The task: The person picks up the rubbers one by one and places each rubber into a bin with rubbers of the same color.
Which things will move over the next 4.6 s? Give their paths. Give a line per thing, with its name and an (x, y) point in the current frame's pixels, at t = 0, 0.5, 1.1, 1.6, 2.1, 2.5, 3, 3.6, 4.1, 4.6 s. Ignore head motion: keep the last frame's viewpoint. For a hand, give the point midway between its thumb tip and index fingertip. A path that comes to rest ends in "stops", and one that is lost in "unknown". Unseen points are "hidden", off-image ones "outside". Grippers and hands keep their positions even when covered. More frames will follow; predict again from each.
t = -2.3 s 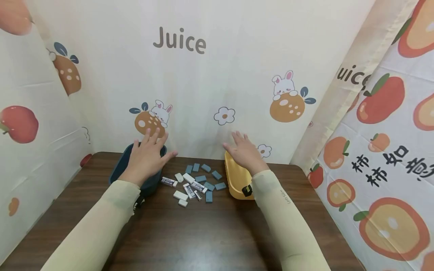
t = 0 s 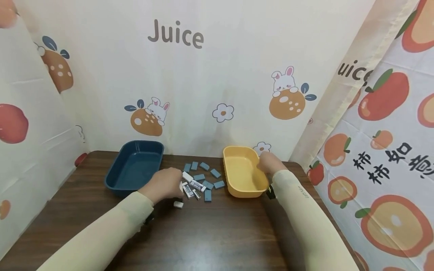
white eraser with printed sleeve: (188, 190) (188, 190) (188, 190) (188, 190) (188, 190) (188, 190) (188, 190) (191, 193) (192, 193) (182, 180)
left hand: (180, 192) (159, 158) (150, 158) (154, 161) (154, 161) (153, 153) (183, 171) (189, 191) stops

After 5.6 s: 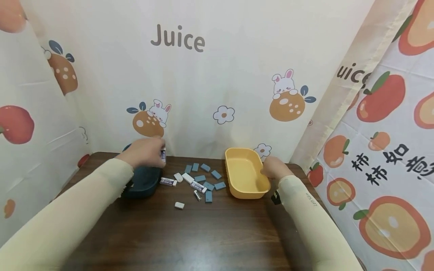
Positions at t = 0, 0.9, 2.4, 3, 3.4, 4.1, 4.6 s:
white eraser with printed sleeve: (163, 156) (152, 158) (151, 161) stops
left hand: (162, 160) (147, 161) (148, 163) (173, 158) (194, 180) (201, 194) (197, 193)

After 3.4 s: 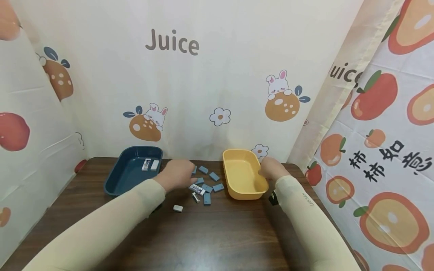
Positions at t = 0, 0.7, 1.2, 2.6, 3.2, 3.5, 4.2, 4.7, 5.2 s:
white eraser with printed sleeve: (197, 189) (200, 191) (199, 192) (147, 151) hidden hidden hidden (140, 167) (140, 167)
left hand: (192, 182) (199, 195) (195, 195) (147, 155) (137, 164) (136, 167) (141, 168) (148, 160) (171, 166)

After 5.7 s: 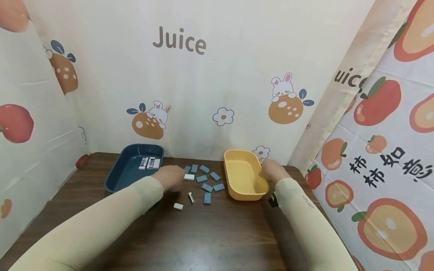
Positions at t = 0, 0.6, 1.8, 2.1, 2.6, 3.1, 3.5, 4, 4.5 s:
white eraser with printed sleeve: hidden hidden (183, 180) (164, 155) hidden hidden hidden hidden hidden
left hand: (177, 187) (181, 194) (181, 183) (164, 160) (139, 161) (134, 162) (135, 163) (138, 163) (168, 163)

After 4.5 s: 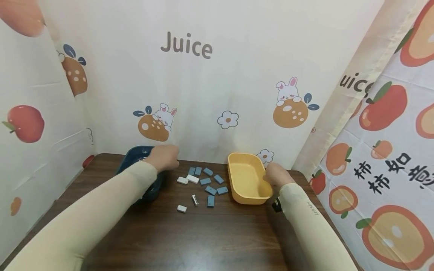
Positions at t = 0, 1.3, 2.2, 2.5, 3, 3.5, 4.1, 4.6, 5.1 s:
white eraser: (193, 179) hidden hidden (182, 163) (155, 167) (160, 177) stops
left hand: (173, 165) (196, 181) (190, 177) (180, 165) (156, 169) (158, 181) (158, 180) (157, 179) (162, 165)

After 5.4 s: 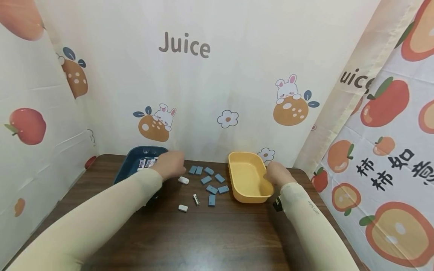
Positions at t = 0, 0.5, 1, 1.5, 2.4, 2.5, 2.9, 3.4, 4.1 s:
small white eraser: (184, 180) hidden hidden hidden (153, 169) (152, 172) (155, 174) (155, 174) hidden
left hand: (180, 170) (185, 182) (187, 183) (187, 181) (150, 172) (151, 175) (153, 176) (154, 176) (189, 182)

